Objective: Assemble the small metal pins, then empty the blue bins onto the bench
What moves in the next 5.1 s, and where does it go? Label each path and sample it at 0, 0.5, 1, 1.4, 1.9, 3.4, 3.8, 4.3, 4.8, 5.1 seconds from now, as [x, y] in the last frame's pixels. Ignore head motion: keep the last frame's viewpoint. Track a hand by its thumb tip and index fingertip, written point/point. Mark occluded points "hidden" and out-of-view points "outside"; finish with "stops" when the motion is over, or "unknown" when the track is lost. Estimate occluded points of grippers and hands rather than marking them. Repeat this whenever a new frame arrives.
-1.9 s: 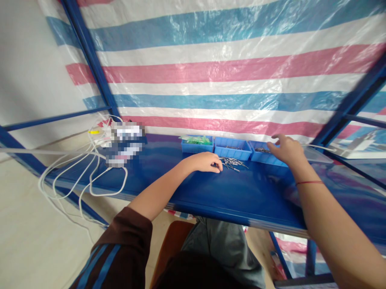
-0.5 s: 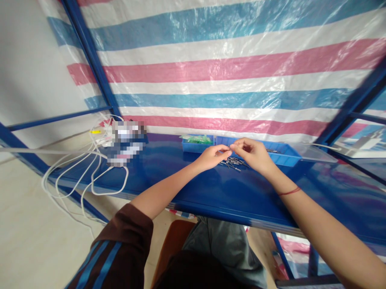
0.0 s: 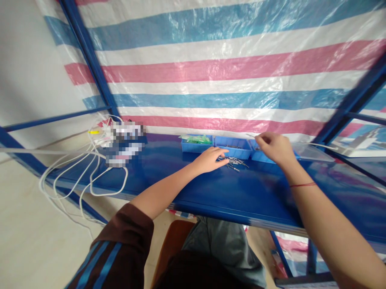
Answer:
left hand: [228, 161]/[229, 153] [226, 165]/[227, 166] [226, 165]/[225, 165] [226, 155]/[227, 157] [227, 153]/[229, 157] [226, 164]/[225, 166] [226, 156]/[228, 157] [225, 152]/[226, 148] stops
right hand: [257, 139]/[256, 143] [249, 144]/[249, 148] [229, 168]/[228, 169] [228, 157]/[228, 159] [229, 152]/[230, 155] [263, 143]/[266, 142] [231, 156]/[230, 159] [230, 155]/[230, 159] [228, 154]/[229, 158] [232, 147]/[234, 152]

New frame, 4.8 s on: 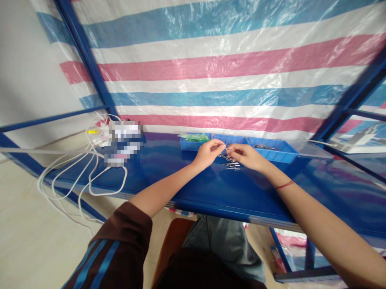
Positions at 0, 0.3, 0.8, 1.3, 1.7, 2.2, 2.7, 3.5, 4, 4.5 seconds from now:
small metal pin: [226, 148] [228, 145] [266, 138] hidden hidden hidden hidden hidden hidden hidden
small metal pin: hidden hidden hidden hidden [227, 152] [226, 149] [226, 148] [270, 139] hidden hidden
left hand: [224, 146]/[224, 146] [224, 147]/[224, 148] [226, 164]/[227, 165] [224, 161]/[222, 163] [225, 153]/[225, 153] [225, 148]/[225, 148] [226, 147]/[226, 148] [227, 164]/[229, 159] [224, 160]/[223, 163] [222, 149]/[224, 152]
right hand: [227, 152]/[228, 156] [231, 145]/[233, 150] [266, 138]/[269, 141] [230, 165]/[229, 165] [228, 158]/[225, 159] [225, 155]/[223, 156] [223, 153]/[223, 155] [270, 141]/[271, 142] [244, 146]/[243, 149] [226, 152]/[225, 153]

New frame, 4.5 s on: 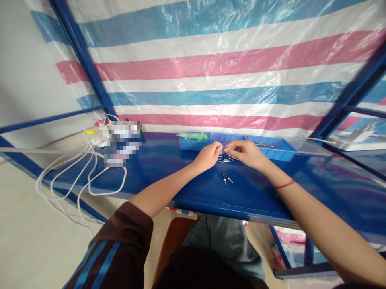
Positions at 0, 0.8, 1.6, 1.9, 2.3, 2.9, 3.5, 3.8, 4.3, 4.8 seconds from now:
small metal pin: [223, 148] [224, 144] [256, 133] hidden hidden hidden hidden hidden hidden hidden
small metal pin: hidden hidden hidden hidden hidden hidden [223, 148] [223, 147] [222, 145] [259, 132]
left hand: [221, 148]/[223, 151] [222, 144]/[222, 144] [231, 167]/[233, 162] [226, 183]/[233, 178] [226, 164]/[224, 164] [225, 162]/[223, 155] [222, 151]/[222, 153] [224, 151]/[225, 149] [222, 149]/[221, 149] [224, 156]/[224, 150]
right hand: [224, 151]/[224, 151] [225, 146]/[223, 148] [257, 135]/[256, 135] [261, 134]/[259, 133] [239, 159]/[237, 159] [238, 157]/[229, 156] [224, 148]/[223, 143] [223, 147]/[222, 148] [225, 146]/[223, 147] [262, 136]/[260, 138]

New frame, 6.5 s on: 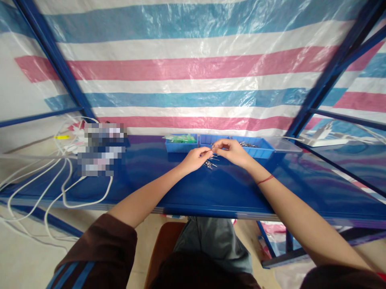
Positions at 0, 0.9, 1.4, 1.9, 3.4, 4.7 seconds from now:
small metal pin: [212, 150] [240, 136] hidden hidden hidden hidden
left hand: [213, 152]/[213, 156] [208, 162]/[210, 161] [209, 160]/[210, 157] [208, 146]/[210, 149] [210, 164]/[210, 164] [208, 147]/[207, 147]
right hand: [212, 150]/[213, 150] [239, 138]/[239, 143] [214, 156]/[213, 159] [210, 146]/[211, 144] [214, 162]/[215, 164] [210, 153]/[211, 154]

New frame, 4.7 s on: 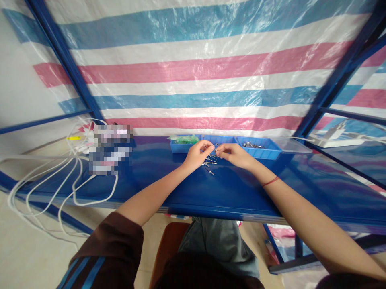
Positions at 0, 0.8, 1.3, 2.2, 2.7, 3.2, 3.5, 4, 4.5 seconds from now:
small metal pin: [215, 149] [261, 136] hidden hidden hidden hidden hidden hidden hidden
small metal pin: hidden hidden hidden [215, 150] [215, 150] [215, 149] [216, 146] [253, 136] hidden
left hand: [213, 147]/[212, 148] [214, 165]/[216, 162] [214, 164]/[214, 166] [215, 152]/[214, 148] [216, 151]/[214, 147] [215, 148]/[214, 148] [214, 146]/[214, 145] [217, 164]/[218, 156] [211, 167]/[213, 162]
right hand: [215, 153]/[216, 155] [257, 137]/[257, 135] [240, 141]/[237, 140] [217, 153]/[216, 153] [214, 155]/[214, 157] [212, 155]/[212, 156] [215, 150]/[215, 150] [252, 139]/[251, 140] [221, 153]/[223, 154]

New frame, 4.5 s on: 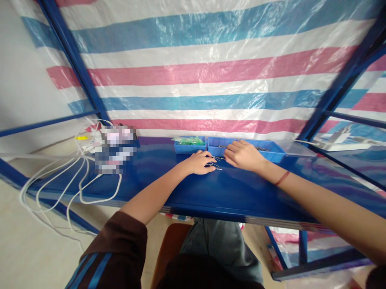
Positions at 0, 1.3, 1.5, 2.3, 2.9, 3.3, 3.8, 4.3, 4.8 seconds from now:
small metal pin: hidden hidden hidden hidden [221, 150] [223, 147] [258, 146] hidden hidden
left hand: [215, 169]/[217, 164] [222, 169]/[220, 161] [213, 172]/[214, 162] [221, 159]/[220, 158] [220, 149]/[219, 150] [219, 149]/[220, 149] [215, 165]/[214, 159] [213, 164]/[213, 166] [219, 157]/[219, 159]
right hand: [225, 155]/[227, 156] [227, 164]/[221, 162] [224, 165]/[218, 162] [227, 156]/[223, 157] [222, 154]/[221, 154] [226, 148]/[226, 150] [258, 143]/[261, 147] [235, 150]/[233, 153] [220, 160]/[219, 163]

